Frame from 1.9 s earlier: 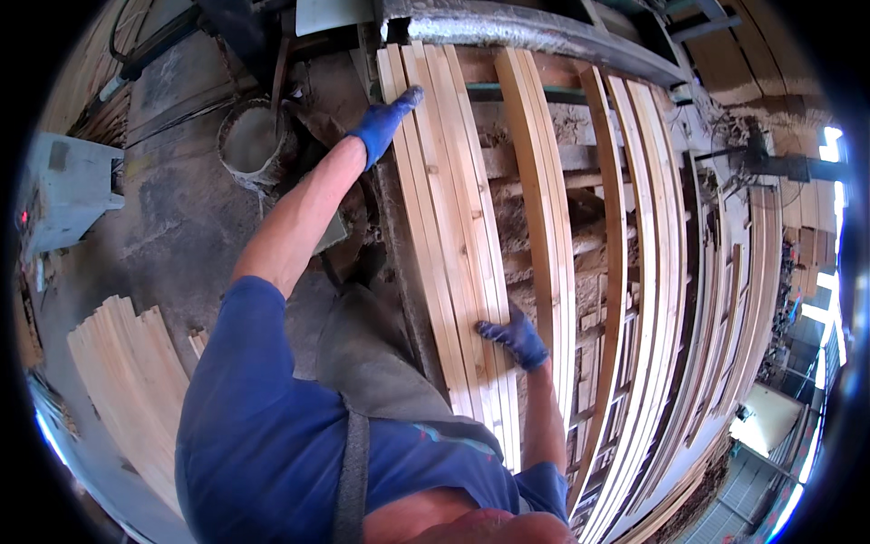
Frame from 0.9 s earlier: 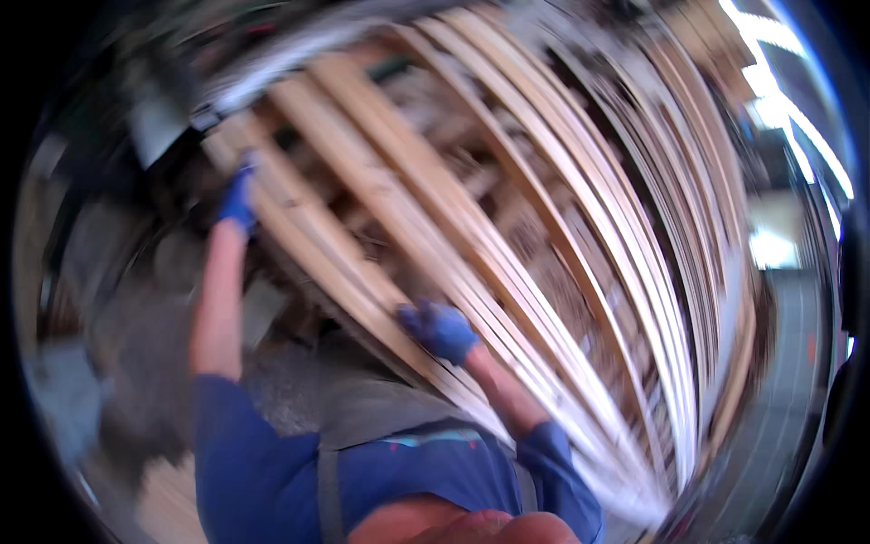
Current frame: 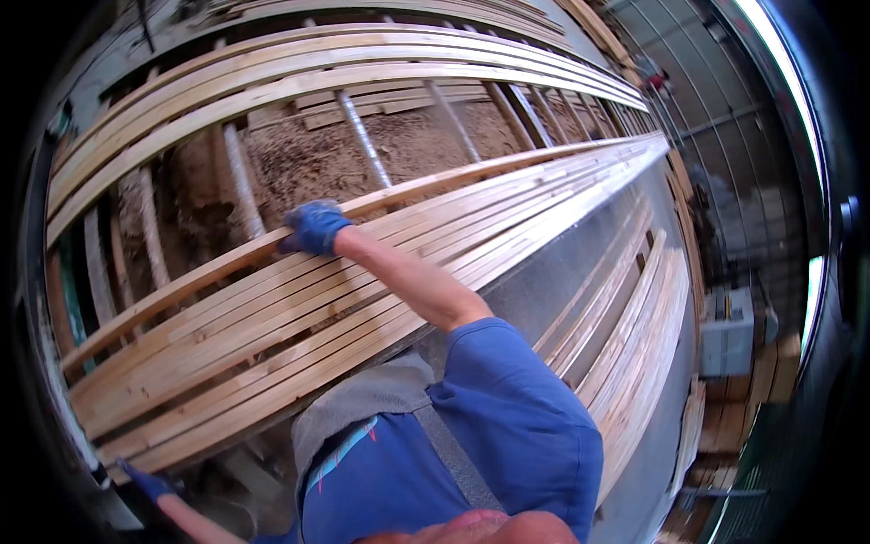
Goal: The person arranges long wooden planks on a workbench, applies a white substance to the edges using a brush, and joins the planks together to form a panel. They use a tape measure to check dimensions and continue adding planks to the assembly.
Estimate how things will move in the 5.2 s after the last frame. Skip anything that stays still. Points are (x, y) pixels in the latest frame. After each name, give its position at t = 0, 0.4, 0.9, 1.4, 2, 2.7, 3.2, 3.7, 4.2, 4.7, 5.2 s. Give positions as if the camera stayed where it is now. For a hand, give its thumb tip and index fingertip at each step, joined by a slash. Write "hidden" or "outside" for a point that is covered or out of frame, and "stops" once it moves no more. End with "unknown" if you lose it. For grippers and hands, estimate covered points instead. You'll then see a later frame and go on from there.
long wooden plank: (347, 209) (362, 192) (362, 192) (362, 192) (362, 192) (585, 148) (574, 132) (597, 130) stops
long wooden plank: hidden hidden hidden hidden hidden hidden hidden hidden (587, 147) (617, 139) (617, 139)
long wooden plank: hidden hidden hidden hidden hidden hidden hidden hidden (593, 149) (621, 142) (621, 142)
long wooden plank: hidden hidden hidden hidden hidden hidden hidden hidden (587, 175) (604, 166) (604, 161)
bunch of wooden planks: (347, 283) (347, 283) (448, 245) hidden hidden hidden hidden hidden hidden hidden hidden
bunch of wooden planks: (319, 269) (397, 230) (453, 223) hidden hidden hidden hidden hidden hidden hidden hidden
left hand: (117, 461)/(120, 454) (153, 384)/(131, 371) (341, 324)/(312, 286) (312, 320)/(279, 295) (571, 183)/(565, 168) (585, 159)/(568, 148) (558, 138)/(549, 136) (579, 139)/(573, 125) (572, 162)/(565, 149) (579, 156)/(578, 140) (580, 169)/(570, 165)
right hand: (283, 249)/(296, 232) (291, 236)/(300, 222) (369, 235)/(382, 238) (466, 223)/(468, 213) (595, 226)/(592, 223) (622, 174)/(619, 172) (589, 135)/(590, 134) (606, 159)/(596, 157) (601, 149)/(594, 150) (610, 161)/(605, 166) (609, 165)/(603, 158)

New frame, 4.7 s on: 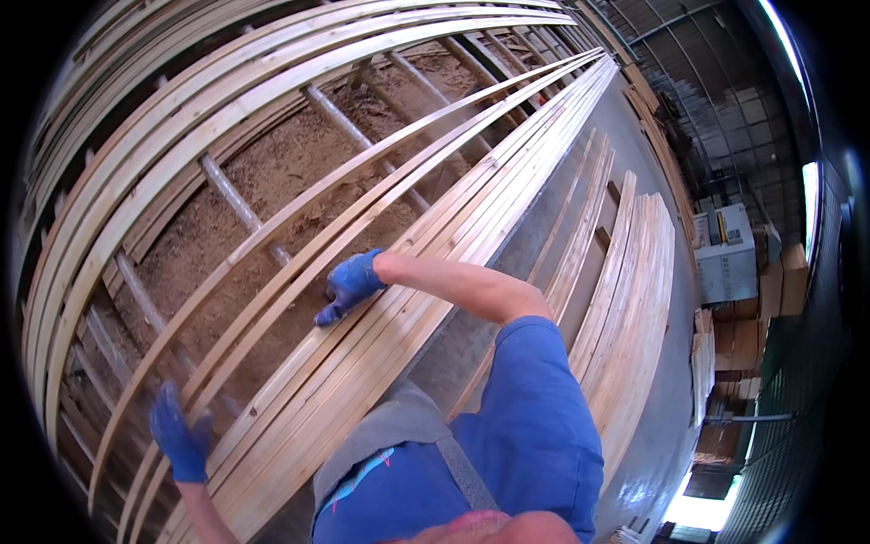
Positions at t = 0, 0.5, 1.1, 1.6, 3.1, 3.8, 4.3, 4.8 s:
long wooden plank: (319, 242) (319, 242) (319, 242) (301, 277) (260, 306) (255, 297) (317, 257) (341, 280)
long wooden plank: (326, 261) (326, 261) (326, 261) (314, 286) (285, 335) (283, 338) (337, 305) (346, 294)
left hand: (200, 414)/(173, 389) (223, 428)/(208, 422) (217, 418)/(198, 406) (216, 395)/(194, 382) (210, 383)/(197, 380) (198, 377)/(190, 376) (208, 390)/(194, 384) (217, 414)/(218, 409)
right hand: (324, 323)/(347, 302) (329, 330)/(329, 290) (326, 302)/(339, 288) (338, 269)/(335, 244) (310, 315)/(309, 284) (325, 308)/(325, 284) (326, 308)/(331, 300) (330, 252)/(356, 254)

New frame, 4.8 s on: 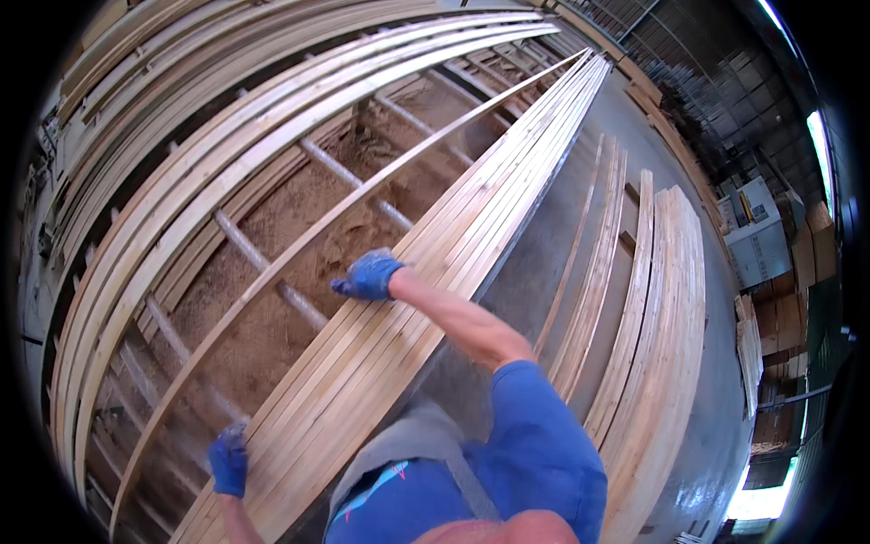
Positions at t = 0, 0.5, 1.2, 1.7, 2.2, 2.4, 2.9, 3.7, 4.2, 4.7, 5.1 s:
long wooden plank: (313, 231) (313, 231) (313, 231) (313, 231) (313, 231) (313, 231) (455, 153) (431, 171) (321, 252) (157, 396) (169, 467)
long wooden plank: (347, 309) (342, 321) (440, 190) (440, 190) (440, 190) (440, 190) (440, 190) hidden hidden hidden hidden
left hand: (239, 432)/(241, 429) (239, 429)/(241, 429) (292, 338)/(273, 333) (499, 156)/(483, 150) (500, 149)/(490, 155) (499, 149)/(492, 157) (504, 147)/(497, 152) (524, 138)/(512, 136) (525, 279)/(512, 281) (502, 484)/(506, 483) (445, 523)/(447, 515)
right hand: (336, 285)/(363, 286) (341, 288)/(360, 287) (498, 244)/(496, 242) (545, 169)/(541, 166) (529, 103)/(525, 105) (533, 106)/(533, 107) (484, 121)/(477, 114) (488, 136)/(484, 128) (412, 176)/(394, 162) (195, 394)/(169, 370) (218, 411)/(210, 395)

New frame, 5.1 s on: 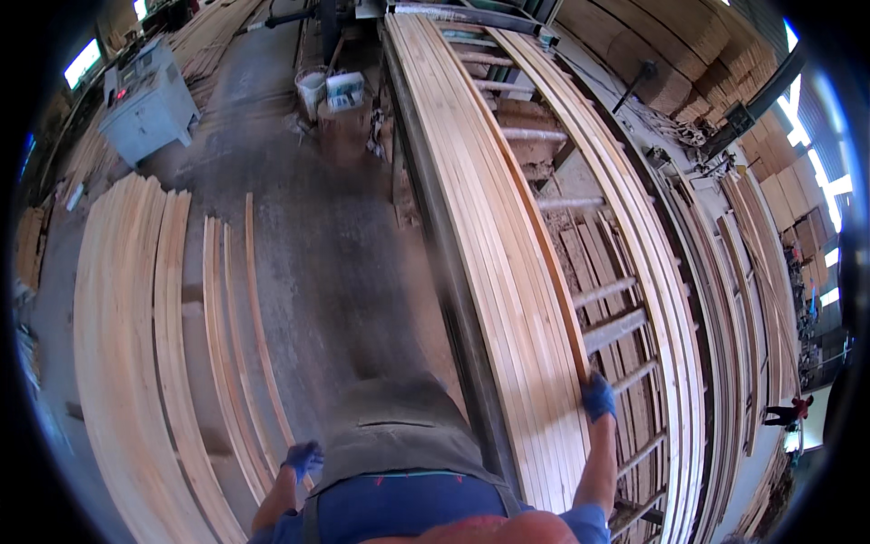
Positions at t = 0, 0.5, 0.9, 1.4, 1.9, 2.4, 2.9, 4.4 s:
glue roller applicator with white tank: (345, 91) (345, 91) (345, 91) (345, 91) (345, 91) (339, 73) (440, 42) (489, 109)
long wooden plank: (555, 272) (530, 206) (508, 159) (438, 38) (438, 38) (438, 38) (438, 38) (465, 84)
left hand: (310, 444)/(317, 450) (294, 253)/(300, 259) (300, 194)/(303, 202) (312, 169)/(313, 177) (275, 154)/(279, 163) (267, 159)/(270, 168) (306, 142)/(310, 147) (451, 65)/(456, 63)
right hand: (579, 379)/(587, 377) (567, 346)/(573, 347) (581, 362)/(588, 365) (512, 148)/(522, 143) (349, 97)/(355, 98) (340, 76)/(345, 80) (434, 45)/(435, 51) (467, 113)/(473, 118)

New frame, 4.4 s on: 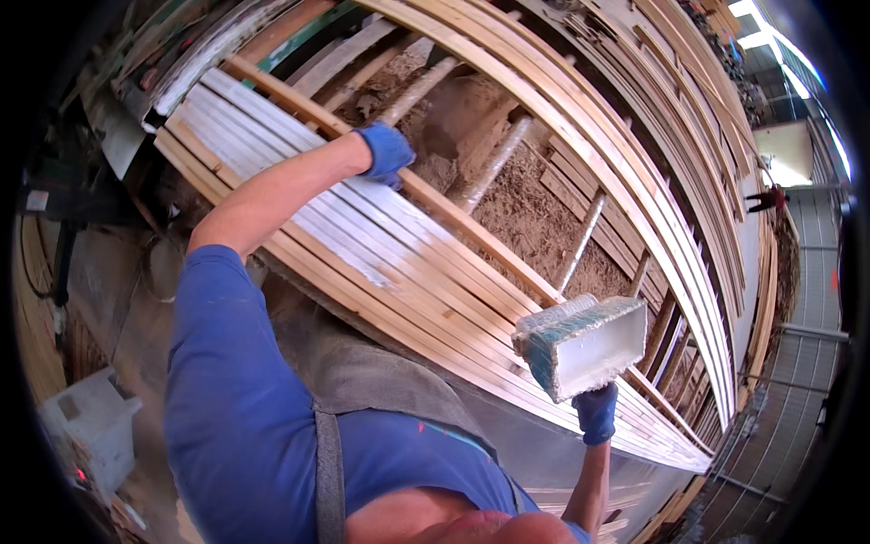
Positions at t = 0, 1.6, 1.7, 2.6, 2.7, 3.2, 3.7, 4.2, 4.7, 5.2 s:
glue roller applicator with white tank: (585, 347) outside outside (643, 315) (656, 330) (683, 385) (697, 414) (704, 427) (706, 447) (706, 456)
long wooden plank: (455, 218) (492, 151) stops
left hand: (397, 184)/(394, 163) (280, 392)/(285, 394) (280, 392)/(285, 394) (360, 394)/(367, 390) (383, 402)/(386, 397) (481, 484)/(481, 482) (541, 508)/(535, 505) (629, 495)/(627, 493) (692, 508)/(696, 506) (692, 509)/(695, 508)
right hand: (573, 385)/(576, 377) (286, 19)/(295, 21) (287, 21)/(296, 21) (640, 337)/(640, 328) (653, 350)/(654, 342) (683, 394)/(682, 390) (696, 420)/(696, 417) (703, 432)/(703, 429) (702, 448)/(702, 446) (708, 455)/(708, 453)

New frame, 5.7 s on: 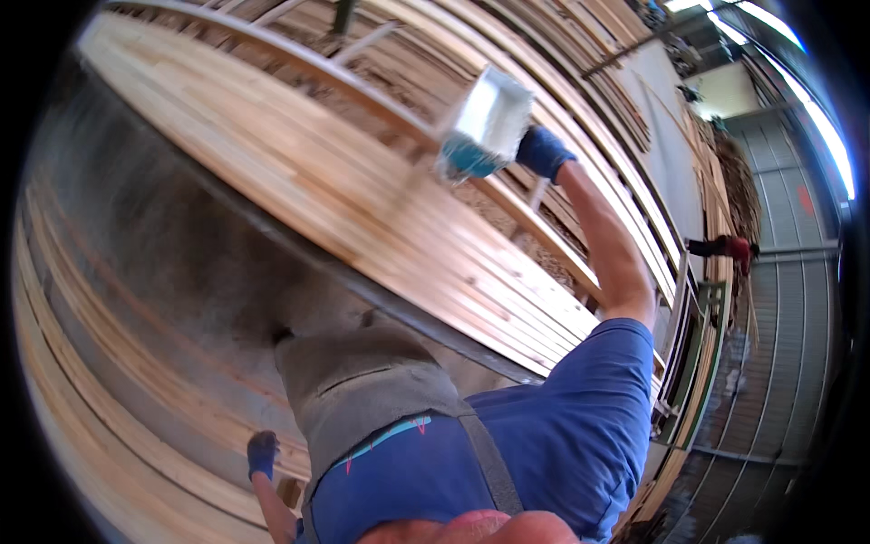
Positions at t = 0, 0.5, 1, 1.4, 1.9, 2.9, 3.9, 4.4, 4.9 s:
glue roller applicator with white tank: (485, 125) (517, 156) (522, 156) (560, 219) (562, 219) (550, 199) (273, 1) outside outside
long wooden plank: (394, 116) (394, 116) (394, 116) (394, 116) (485, 158) (425, 104) (248, 34) stops
left hand: (272, 434)/(275, 438) (223, 341)/(225, 340) (260, 359)/(264, 363) (410, 162)/(417, 137) (435, 150)/(440, 143) (466, 162)/(465, 146) (142, 266)/(144, 270) (102, 248)/(106, 253) (86, 212)/(88, 218)
right hand: (510, 144)/(511, 142) (537, 179)/(541, 179) (541, 175)/(546, 178) (570, 234)/(574, 236) (575, 237)/(576, 237) (562, 211)/(558, 201) (281, 14)/(285, 8) outside outside

